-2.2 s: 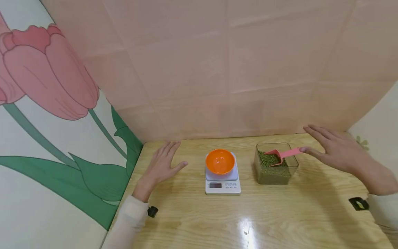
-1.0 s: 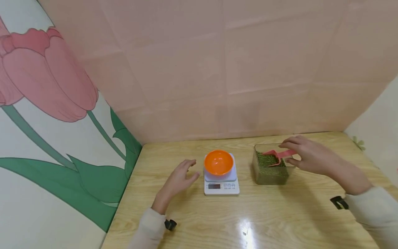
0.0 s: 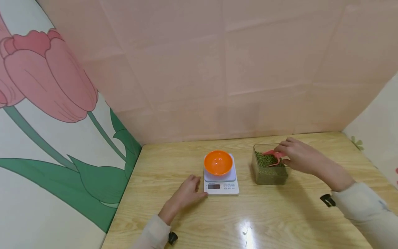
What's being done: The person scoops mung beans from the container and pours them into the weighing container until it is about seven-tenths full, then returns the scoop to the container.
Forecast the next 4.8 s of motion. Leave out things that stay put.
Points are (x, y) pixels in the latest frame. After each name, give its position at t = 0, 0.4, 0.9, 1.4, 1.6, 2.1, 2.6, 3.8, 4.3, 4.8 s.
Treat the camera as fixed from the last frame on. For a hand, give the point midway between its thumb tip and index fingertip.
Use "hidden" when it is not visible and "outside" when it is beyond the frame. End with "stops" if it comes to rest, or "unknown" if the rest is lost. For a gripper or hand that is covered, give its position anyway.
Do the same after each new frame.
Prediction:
pink plastic scoop: (277, 156) (276, 156) (276, 156) (276, 156) (278, 155) (282, 153) (285, 151) (281, 155) (279, 155) (277, 155)
right hand: (286, 158) (287, 159) (286, 159) (287, 160) (288, 158) (294, 155) (298, 153) (294, 156) (292, 156) (290, 155)

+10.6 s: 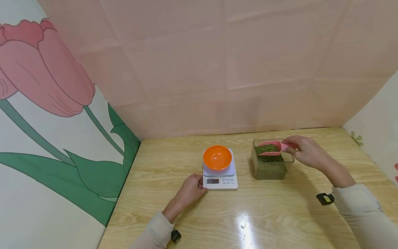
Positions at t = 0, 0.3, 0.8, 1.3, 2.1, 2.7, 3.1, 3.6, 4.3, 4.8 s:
pink plastic scoop: (279, 147) (280, 146) (282, 145) (282, 143) (270, 142) (256, 141) (250, 142) (245, 144) (240, 147) (238, 148)
right hand: (290, 147) (291, 147) (294, 145) (295, 143) (281, 142) (269, 142) (262, 142) (256, 143) (251, 146) (249, 147)

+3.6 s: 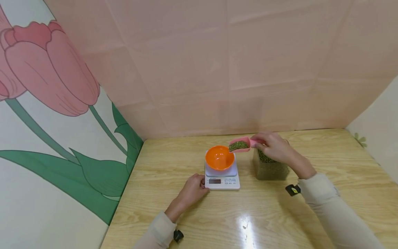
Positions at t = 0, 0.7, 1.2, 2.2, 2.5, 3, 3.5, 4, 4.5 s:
pink plastic scoop: (248, 144) (243, 148) (240, 148) (238, 149) (239, 148) (242, 146) (250, 143) (258, 142) (266, 142)
right hand: (258, 143) (253, 146) (251, 147) (250, 147) (251, 146) (254, 144) (263, 141) (270, 140) (279, 141)

